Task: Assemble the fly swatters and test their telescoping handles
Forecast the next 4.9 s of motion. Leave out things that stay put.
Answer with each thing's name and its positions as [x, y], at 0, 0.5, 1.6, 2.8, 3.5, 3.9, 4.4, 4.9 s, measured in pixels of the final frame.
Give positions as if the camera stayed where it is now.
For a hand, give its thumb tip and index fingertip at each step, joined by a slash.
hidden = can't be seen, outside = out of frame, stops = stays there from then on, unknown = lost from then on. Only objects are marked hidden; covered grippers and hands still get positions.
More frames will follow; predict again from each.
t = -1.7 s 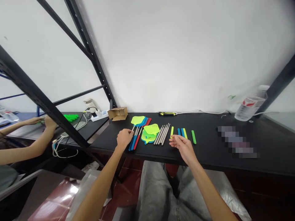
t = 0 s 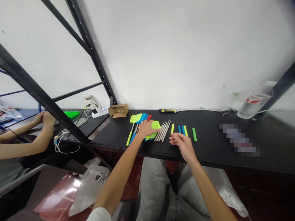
yellow handle grip: [172, 128] [172, 128] [172, 128] [174, 122] [173, 126] [171, 127] [183, 135] [186, 137]
telescoping metal rod: hidden hidden hidden [178, 120] [177, 124] [176, 131] [162, 128] [163, 130]
left hand: [161, 130]/[153, 121] [157, 127]/[150, 120] [157, 132]/[156, 129] [176, 130]/[176, 131] [179, 137]/[179, 134] [176, 138]/[176, 134] [167, 129]/[165, 128] [167, 130]/[163, 129]
right hand: [174, 134]/[171, 135] [175, 133]/[172, 135] [175, 132]/[175, 133] [175, 130]/[174, 129] [175, 136]/[176, 133] [172, 139]/[174, 134] [187, 135]/[183, 138] [186, 137]/[182, 136]

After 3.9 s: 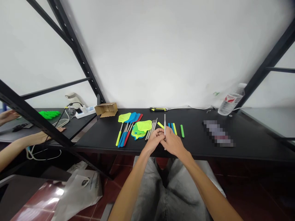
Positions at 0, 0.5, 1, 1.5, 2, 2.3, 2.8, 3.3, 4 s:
yellow swatter head: [144, 125] [144, 125] [144, 125] [144, 125] [144, 125] [144, 125] [144, 125] [149, 125] [154, 110]
yellow handle grip: [161, 125] [172, 132] [174, 135] [175, 135] [174, 136] [174, 136] [175, 137] [177, 133] [178, 133]
telescoping metal rod: [165, 129] [151, 127] [153, 129] [153, 129] [154, 131] [155, 131] [164, 128] [168, 122] [168, 123]
left hand: [166, 136]/[165, 132] [156, 128]/[154, 127] [156, 129]/[153, 128] [157, 129]/[153, 128] [166, 134]/[164, 132] [161, 131]/[162, 131] [160, 131]/[159, 126] [148, 132]/[145, 129] [152, 116]/[152, 117]
right hand: [162, 137]/[163, 132] [175, 132]/[172, 136] [174, 135]/[171, 134] [174, 136]/[170, 134] [173, 136]/[169, 135] [174, 136]/[169, 135] [172, 137]/[168, 135] [176, 134]/[171, 128] [177, 133]/[172, 129]

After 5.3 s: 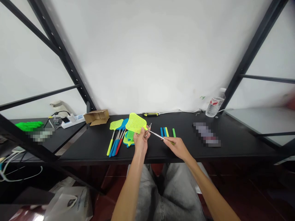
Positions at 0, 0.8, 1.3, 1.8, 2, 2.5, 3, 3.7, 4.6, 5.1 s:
yellow fly swatter: [112, 136] [112, 136] [112, 136] [112, 136] [112, 136] [112, 136] [125, 134] [121, 133] [120, 136] [120, 136]
yellow swatter head: [136, 123] [143, 123] [145, 122] [139, 104] [122, 113] [124, 123] [131, 122] [126, 122] stops
yellow handle grip: [170, 141] [173, 141] [173, 140] [146, 141] [119, 146] [120, 147] [129, 149] [123, 146] stops
telescoping metal rod: [156, 134] [160, 135] [160, 134] [141, 124] [120, 129] [121, 134] [129, 132] [127, 132] [125, 132] [124, 133]
telescoping metal rod: hidden hidden hidden hidden hidden hidden hidden hidden [159, 127] [169, 126]
left hand: [144, 128]/[144, 126] [154, 130]/[153, 132] [155, 129]/[155, 130] [142, 126]/[143, 125] [121, 130]/[121, 132] [123, 135]/[119, 131] [129, 135]/[130, 136] [127, 135]/[127, 132] [133, 135]/[134, 132] [153, 143]/[152, 144]
right hand: [165, 140]/[162, 139] [166, 140]/[162, 138] [166, 139]/[162, 139] [170, 136]/[165, 136] [171, 135]/[165, 137] [172, 135]/[166, 137] [171, 134]/[165, 137] [156, 132]/[156, 131] [158, 128]/[158, 130] [169, 134]/[172, 136]

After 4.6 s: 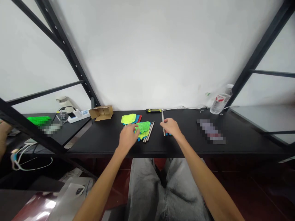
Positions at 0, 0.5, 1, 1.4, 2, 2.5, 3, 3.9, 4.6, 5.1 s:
yellow handle grip: [172, 127] [172, 127] [173, 122] [167, 130] [167, 135] [173, 136] [171, 136] [177, 147] [181, 149] [188, 161]
telescoping metal rod: [163, 123] [173, 122] [177, 119] [178, 130] [189, 130] [189, 127] [185, 126] [178, 127] [177, 127] [171, 141]
yellow swatter head: [143, 134] [143, 134] [143, 134] [143, 134] [143, 134] [143, 134] [143, 134] [148, 133] [164, 123] [162, 122]
left hand: [138, 130]/[138, 128] [157, 139]/[157, 139] [160, 138]/[161, 138] [166, 135]/[167, 133] [163, 139]/[166, 138] [169, 140]/[171, 140] [168, 141]/[169, 142] [144, 138]/[140, 138] [144, 130]/[144, 132] [160, 128]/[161, 128]
right hand: [162, 124]/[162, 126] [173, 130]/[175, 132] [172, 125]/[173, 129] [175, 126]/[171, 132] [192, 125]/[185, 130] [181, 128]/[174, 132] [181, 124]/[177, 131] [177, 125]/[174, 133] [178, 126]/[171, 132] [168, 139]/[163, 139]

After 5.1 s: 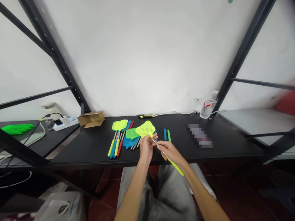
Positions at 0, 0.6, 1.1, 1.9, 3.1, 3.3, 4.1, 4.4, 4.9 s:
yellow handle grip: [177, 168] [176, 168] [176, 168] [175, 169] [111, 151] [111, 150] [111, 147] stops
telescoping metal rod: [160, 148] [160, 148] [161, 148] [163, 150] [116, 135] stops
yellow swatter head: [146, 130] [144, 129] [144, 129] [150, 129] [119, 125] stops
telescoping metal rod: hidden hidden hidden hidden hidden hidden hidden [143, 138] [170, 124]
left hand: [150, 135]/[150, 134] [151, 136]/[152, 136] [152, 135]/[155, 134] [157, 136]/[161, 137] [114, 137]/[114, 139] [117, 137]/[116, 137] [136, 137]/[130, 138] [135, 138]/[130, 137] [136, 137]/[132, 135]
right hand: [157, 145]/[152, 145] [158, 145]/[152, 145] [157, 145]/[152, 144] [159, 142]/[156, 148] [162, 137]/[156, 141] [162, 138]/[157, 141] [139, 138]/[142, 138] [141, 139]/[143, 136] [167, 129]/[171, 131]

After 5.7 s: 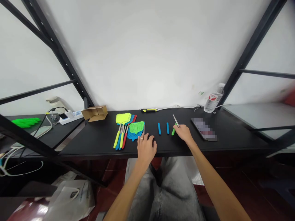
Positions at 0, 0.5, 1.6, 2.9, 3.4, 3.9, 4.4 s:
green handle grip: [174, 131] [174, 131] [174, 128] [156, 140] [160, 140] [159, 137] [156, 135]
telescoping metal rod: [176, 122] [177, 122] [178, 120] [178, 131] [176, 130] [171, 126] [164, 123]
pair of metal rods: [144, 130] [146, 130] [152, 127] stops
left hand: [154, 141]/[154, 138] [156, 143]/[159, 139] [157, 139]/[162, 138] [157, 142]/[161, 139] [160, 141]/[164, 139] [158, 139]/[161, 138] [157, 138]/[159, 137]
right hand: [175, 127]/[177, 132] [176, 127]/[177, 133] [176, 125]/[178, 131] [177, 128]/[171, 132] [169, 132]/[163, 137] [165, 127]/[161, 131] [160, 125]/[159, 131]

